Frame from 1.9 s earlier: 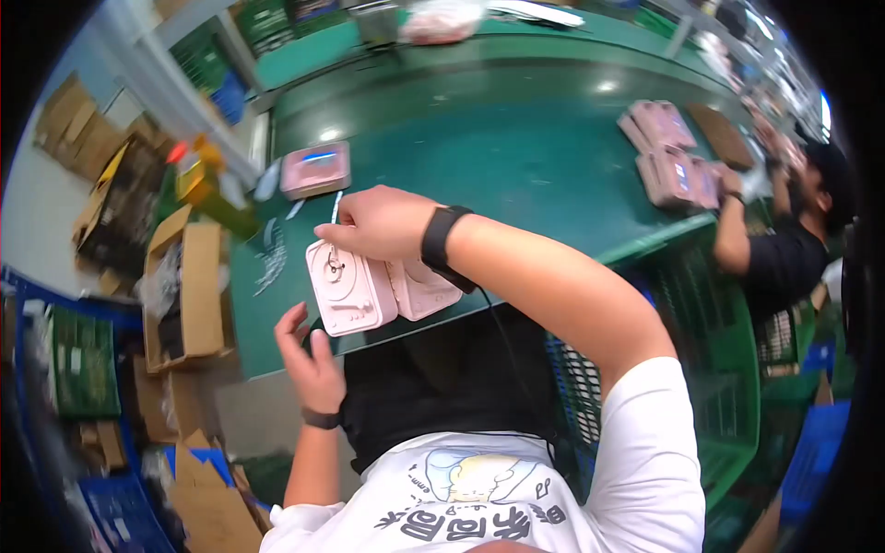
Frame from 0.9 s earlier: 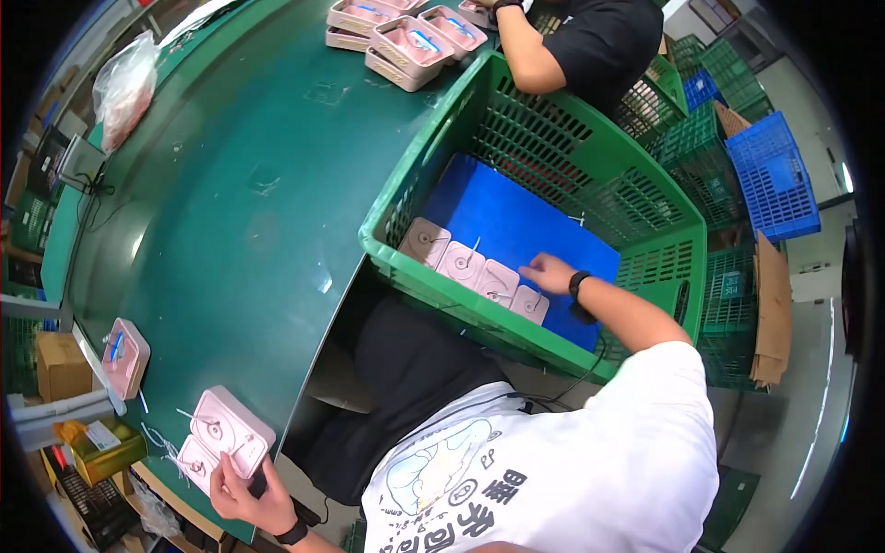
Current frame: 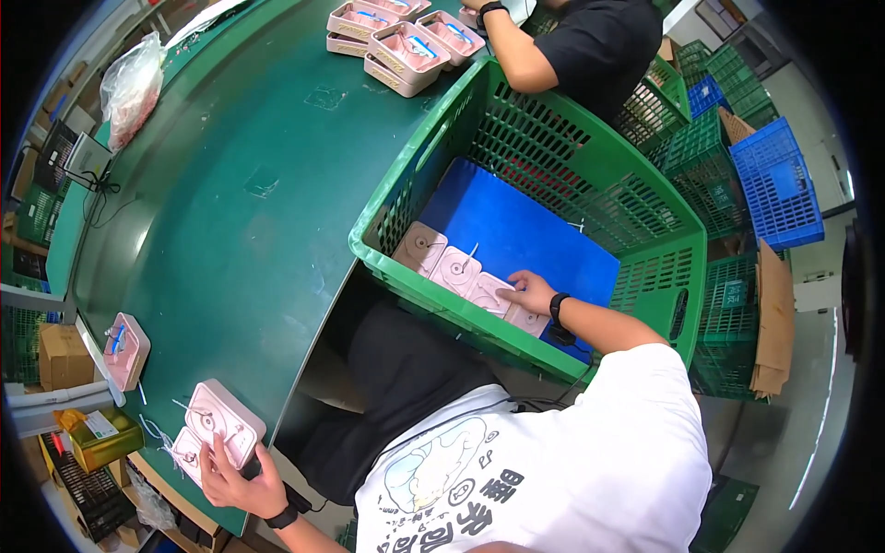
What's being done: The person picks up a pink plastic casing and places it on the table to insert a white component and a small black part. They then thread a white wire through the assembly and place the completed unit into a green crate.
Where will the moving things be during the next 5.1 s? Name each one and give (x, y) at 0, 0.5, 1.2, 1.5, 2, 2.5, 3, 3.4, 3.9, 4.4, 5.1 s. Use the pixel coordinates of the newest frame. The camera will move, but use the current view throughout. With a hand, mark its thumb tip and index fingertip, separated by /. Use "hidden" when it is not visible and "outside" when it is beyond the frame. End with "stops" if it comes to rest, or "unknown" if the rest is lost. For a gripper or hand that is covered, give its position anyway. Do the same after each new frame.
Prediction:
pink plastic casing: (527, 318) (568, 279) (220, 446) (245, 353) (235, 341) (213, 357) (181, 371) (189, 369) stops
pink plastic casing: (491, 294) (547, 227) (142, 443) (203, 422) (208, 416) (187, 419) stops
left hand: (248, 449)/(210, 437) (256, 454)/(220, 444) (161, 414)/(152, 382) (202, 355)/(219, 359) (226, 321)/(208, 305) (242, 303)/(242, 283) (223, 272)/(223, 267) (230, 279)/(231, 273) (243, 293)/(242, 275) stops
right hand: (494, 295)/(508, 286) (578, 224)/(579, 211) (219, 304)/(231, 276) (213, 306)/(223, 280) (262, 255)/(257, 243) (257, 278)/(254, 269) (268, 280)/(264, 270) (262, 282)/(259, 270) stops

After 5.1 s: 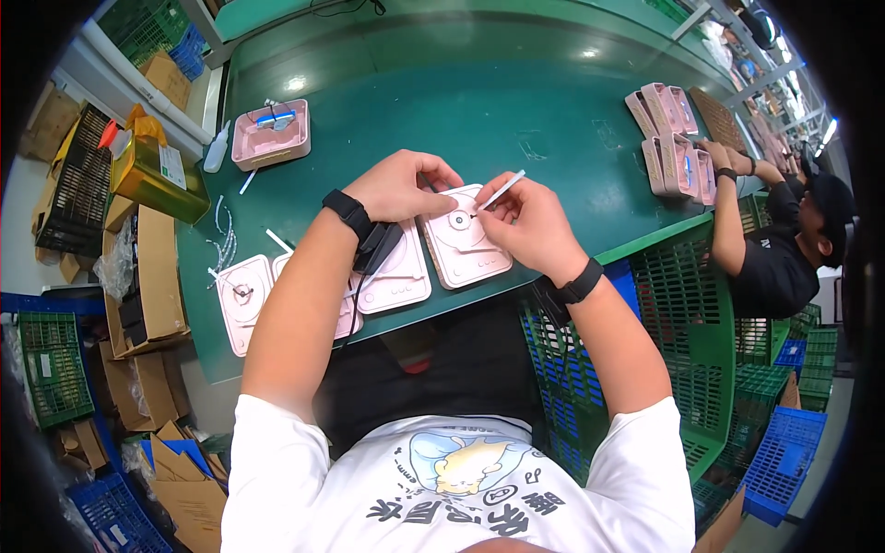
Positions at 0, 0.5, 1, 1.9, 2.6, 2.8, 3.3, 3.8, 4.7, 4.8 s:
left hand: (455, 205)/(454, 191) (455, 206)/(452, 191) (454, 206)/(451, 192) (429, 233)/(417, 226) (440, 252)/(430, 216) (424, 241)/(413, 228) (472, 286)/(457, 244) (452, 300)/(449, 224) (448, 303)/(457, 240) (448, 304)/(457, 240)
right hand: (478, 214)/(481, 202) (476, 221)/(480, 207) (471, 218)/(473, 192) (477, 229)/(452, 209) (476, 226)/(444, 204) (478, 227)/(445, 206) (473, 233)/(454, 221) (442, 254)/(464, 251) (480, 244)/(483, 230) (480, 245)/(483, 229)

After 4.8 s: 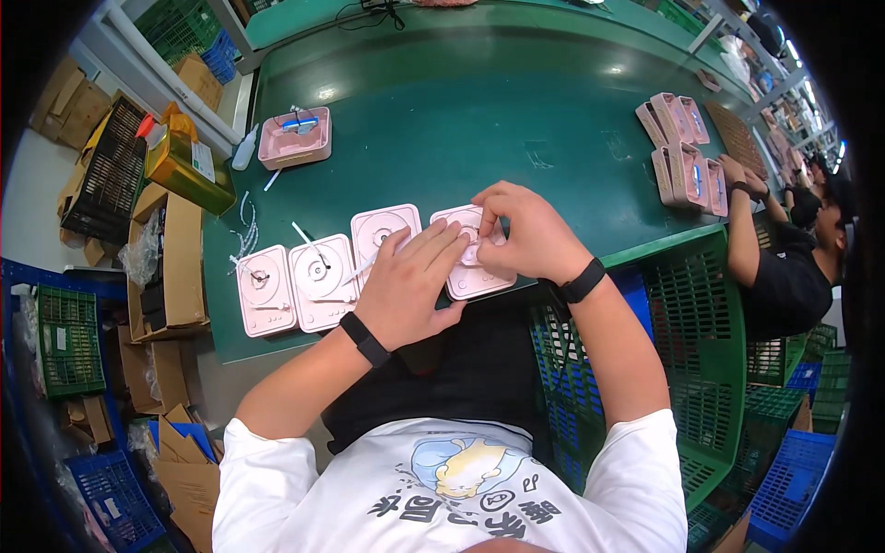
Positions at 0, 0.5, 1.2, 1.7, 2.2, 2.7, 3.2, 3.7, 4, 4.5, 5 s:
pink plastic casing: (473, 253) (471, 251) (477, 252) (492, 238) (491, 238) (491, 237) (472, 244) (471, 194) (461, 216) (614, 174) (632, 148)
left hand: (454, 302)/(464, 241) (455, 300)/(469, 244) (456, 288)/(478, 233) (475, 241)/(479, 235) (474, 245)/(474, 243) (474, 241)/(471, 233) (479, 249)/(468, 203) (472, 213)/(459, 161) (410, 177)/(460, 186) (407, 285)/(396, 243) (414, 292)/(399, 249)
right hand: (487, 246)/(490, 231) (486, 243)/(488, 230) (487, 238)/(491, 224) (494, 238)/(515, 237) (498, 217)/(503, 232) (500, 220)/(505, 233) (488, 234)/(514, 239) (500, 178)/(516, 156) (454, 265)/(478, 141) (591, 179)/(627, 163) (615, 152)/(636, 146)

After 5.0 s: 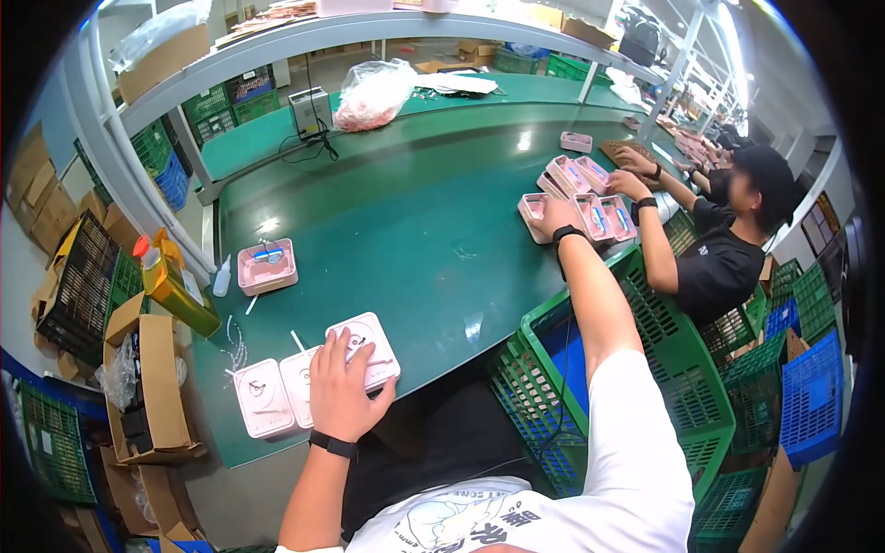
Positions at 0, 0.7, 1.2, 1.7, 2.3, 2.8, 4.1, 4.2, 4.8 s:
left hand: (386, 382)/(367, 350) (384, 380)/(335, 326) (397, 386)/(349, 327) (401, 388)/(351, 330) (400, 388)/(352, 333) (396, 389)/(355, 338) (374, 346)/(364, 343) (371, 343)/(362, 346) (361, 338)/(349, 319)
right hand: (525, 224)/(542, 212) (375, 351)/(366, 340) (378, 340)/(380, 332) (380, 343)/(381, 331) (381, 346)/(377, 332) (382, 342)/(373, 325) stops

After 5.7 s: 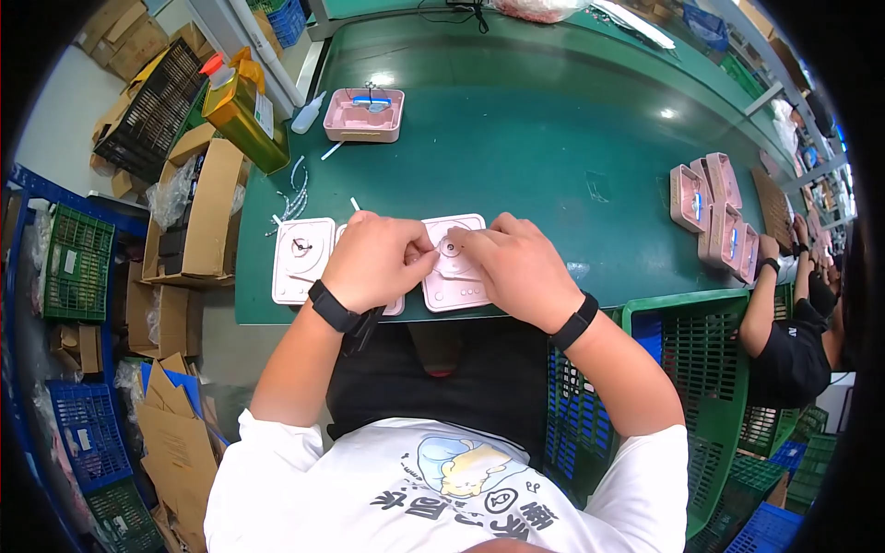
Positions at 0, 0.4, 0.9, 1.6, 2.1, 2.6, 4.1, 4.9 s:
pink plastic casing: (455, 263) (455, 263) (455, 266) (451, 265) (458, 265) (467, 266) (468, 258) (486, 251)
left hand: (430, 257)/(420, 255) (447, 301)/(441, 275) (448, 311)/(439, 249) (445, 314)/(443, 245) (445, 313)/(444, 235) (448, 314)/(452, 239) (442, 295)/(460, 242) (467, 265)/(464, 257)
right hand: (478, 260)/(455, 238) (467, 258)/(447, 238) (475, 258)/(451, 246) (446, 268)/(461, 262) (453, 259)/(476, 257) (468, 269)/(482, 264) (486, 255)/(490, 240) (499, 257)/(503, 258)

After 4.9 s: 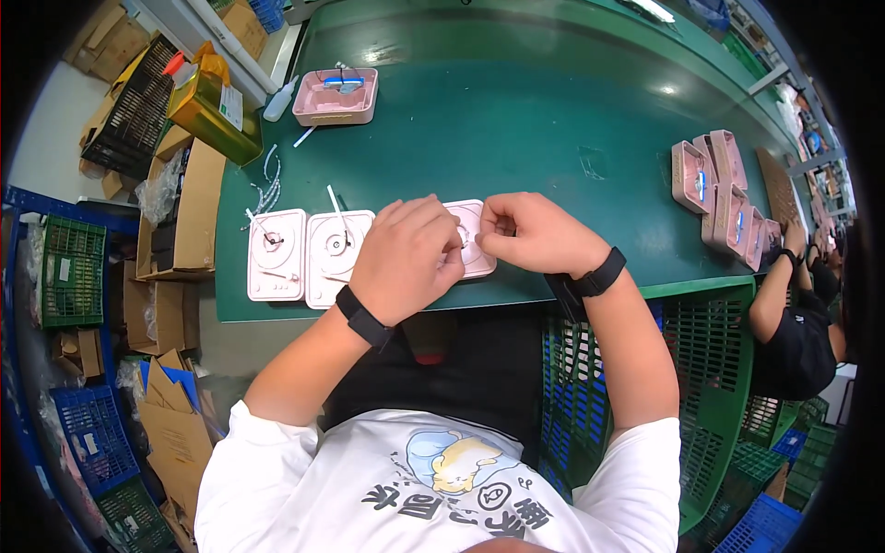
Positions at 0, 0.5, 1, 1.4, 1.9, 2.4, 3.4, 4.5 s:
pink plastic casing: (462, 241) (465, 249) (416, 290) (687, 156) (716, 184) (704, 177) stops
pink plastic casing: (340, 257) (340, 257) (340, 257) (351, 254) (366, 247) (436, 249) (440, 253) (442, 253)
left hand: (450, 251)/(447, 243) (454, 262)/(470, 210) (375, 170)/(436, 184) (343, 296)/(320, 241) (363, 298)/(356, 260) (444, 297)/(383, 202) (449, 302)/(396, 217) (449, 303)/(404, 222)
right hand: (485, 242)/(490, 242) (488, 222)/(488, 216) (450, 275)/(424, 186) (645, 153)/(685, 150) (659, 141)/(697, 136) (433, 235)/(444, 207) (455, 245)/(453, 233) (465, 243)/(466, 234)

